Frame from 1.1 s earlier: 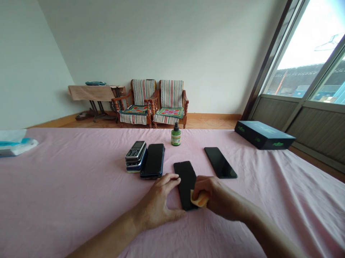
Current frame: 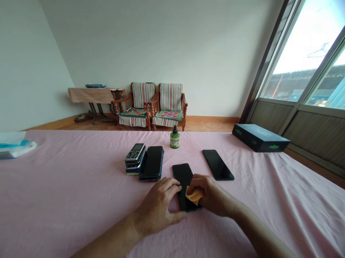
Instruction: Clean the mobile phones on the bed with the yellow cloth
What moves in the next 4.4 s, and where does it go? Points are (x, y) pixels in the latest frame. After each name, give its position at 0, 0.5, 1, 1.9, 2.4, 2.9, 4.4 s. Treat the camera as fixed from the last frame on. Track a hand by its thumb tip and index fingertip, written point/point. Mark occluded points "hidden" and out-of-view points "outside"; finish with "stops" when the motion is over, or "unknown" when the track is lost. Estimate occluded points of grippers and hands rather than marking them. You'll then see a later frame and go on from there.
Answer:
yellow cloth: (195, 196) (198, 171) (180, 172) (187, 176) (182, 200) (179, 190) (185, 206)
left hand: (184, 216)/(186, 191) (176, 214)/(181, 189) (177, 217)/(179, 193) (176, 215)/(177, 192) (178, 218)/(178, 188) (179, 219)/(178, 191) (180, 216)/(180, 190)
right hand: (201, 197)/(188, 196) (197, 170)/(192, 171) (186, 173)/(174, 170) (186, 181)/(183, 183) (188, 203)/(174, 206) (184, 193)/(172, 196) (194, 205)/(180, 213)

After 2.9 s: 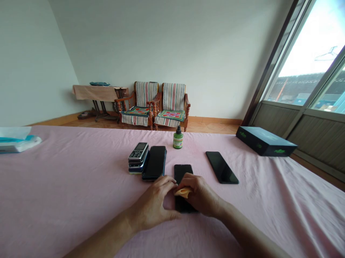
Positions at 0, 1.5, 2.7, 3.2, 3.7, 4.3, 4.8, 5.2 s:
yellow cloth: (183, 192) (189, 208) (188, 219) (192, 215) (203, 187) (193, 186) (179, 192) (187, 158)
smartphone with blue back: (186, 186) (186, 186) (186, 186) (186, 186) (188, 188) (181, 185) (178, 180) (176, 182)
left hand: (183, 222)/(182, 192) (183, 219)/(184, 192) (173, 213)/(184, 193) (171, 211)/(184, 191) (178, 207)/(185, 188) (185, 208)/(189, 187) (179, 201)/(186, 189) (175, 198)/(184, 178)
right hand: (188, 195)/(176, 198) (198, 208)/(184, 215) (196, 216)/(185, 225) (201, 213)/(188, 222) (202, 193)/(200, 194) (184, 181)/(188, 184) (180, 192)/(169, 183) (188, 160)/(181, 164)

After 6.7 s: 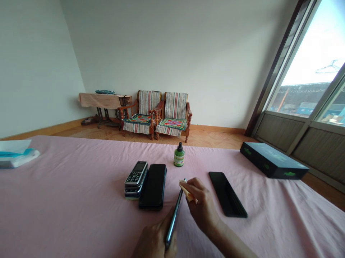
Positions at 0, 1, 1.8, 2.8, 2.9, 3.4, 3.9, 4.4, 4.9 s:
yellow cloth: (188, 193) (188, 188) (173, 249) (188, 189) (188, 189) (192, 203) (201, 203) (203, 203) (200, 203)
smartphone with blue back: (176, 211) (175, 212) (176, 212) (176, 209) (175, 208) (175, 204) (182, 209) stops
left hand: (171, 235)/(180, 211) (171, 234)/(181, 207) (181, 236)/(182, 245) (174, 228)/(179, 235) (174, 227)/(174, 243) (176, 225)/(176, 219) (174, 249)/(178, 198) (173, 243)/(185, 205) (179, 239)/(186, 205)
right hand: (187, 190)/(176, 183) (187, 189)/(178, 182) (178, 246)/(162, 227) (190, 193)/(190, 198) (190, 194)/(190, 198) (189, 192)/(186, 193) (195, 192)/(195, 192) (196, 190)/(197, 191) (194, 190)/(192, 189)

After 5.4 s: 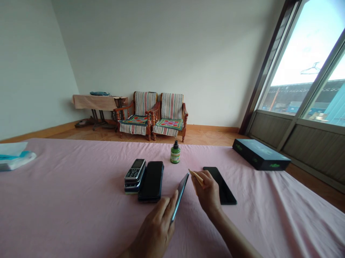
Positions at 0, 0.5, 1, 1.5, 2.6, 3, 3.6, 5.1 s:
yellow cloth: (197, 178) (187, 177) (181, 199) (177, 195) (180, 185) (179, 208) (181, 221) (210, 191)
smartphone with blue back: (180, 197) (179, 195) (178, 194) (174, 192) (175, 193) (176, 195) (176, 196) (183, 188)
left hand: (168, 218)/(180, 194) (175, 224)/(184, 206) (174, 226)/(183, 210) (172, 222)/(181, 209) (173, 222)/(181, 210) (176, 220)/(178, 214) (176, 222)/(177, 201) (193, 192)/(195, 194)
right hand: (194, 176)/(189, 173) (187, 177)/(178, 171) (183, 199)/(172, 188) (180, 194)/(167, 186) (180, 184)/(171, 183) (180, 209)/(167, 199) (179, 220)/(167, 208) (207, 189)/(201, 181)

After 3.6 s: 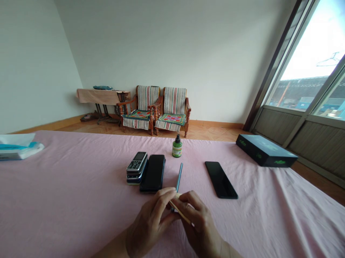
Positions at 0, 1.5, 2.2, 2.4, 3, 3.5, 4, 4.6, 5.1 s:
yellow cloth: (181, 212) (211, 184) (207, 184) (202, 183) (198, 190) (196, 197) (195, 196) (202, 189) (197, 194)
smartphone with blue back: (177, 188) (184, 181) (171, 186) (172, 188) (173, 191) (172, 189) (170, 186) stops
left hand: (176, 212)/(177, 193) (194, 185)/(195, 187) (184, 181)/(186, 186) (185, 181)/(187, 186) (186, 186)/(193, 178) (186, 184)/(192, 177) (183, 180)/(188, 176) (179, 179)/(182, 179) (176, 175)/(178, 175)
right hand: (179, 211)/(167, 199) (208, 182)/(202, 175) (207, 182)/(199, 176) (201, 182)/(196, 188) (199, 186)/(196, 196) (199, 190)/(197, 197) (196, 189)/(192, 194) (201, 184)/(196, 187) (197, 196)/(189, 189)

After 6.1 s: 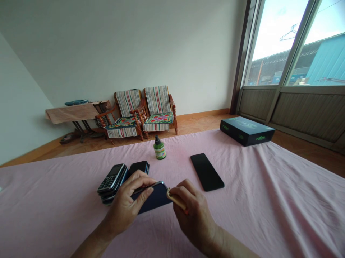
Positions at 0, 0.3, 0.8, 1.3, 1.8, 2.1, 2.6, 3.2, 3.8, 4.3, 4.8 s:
yellow cloth: (177, 201) (177, 201) (177, 202) (177, 203) (178, 204) (182, 193) (182, 190) (135, 213) (169, 194) (182, 189) (195, 184)
smartphone with blue back: (146, 199) (147, 200) (145, 199) (144, 201) (142, 202) (148, 203) (156, 198) (158, 198) (151, 200) (153, 200) (152, 205)
left hand: (153, 187)/(157, 186) (154, 189)/(159, 187) (153, 188)/(158, 187) (154, 189)/(159, 188) (156, 190)/(161, 190) (166, 192)/(171, 192) (145, 202)/(147, 196) (140, 203)/(138, 213) (142, 205)/(144, 205) (141, 206)/(144, 207) (143, 180)/(145, 186)
right hand: (178, 202)/(167, 199) (182, 203)/(171, 203) (179, 204)/(168, 199) (177, 201)/(169, 199) (179, 202)/(172, 203) (183, 188)/(177, 187) (183, 185)/(175, 183) (143, 213)/(132, 214) (172, 192)/(162, 188) (182, 187)/(174, 187) (193, 177)/(189, 176)

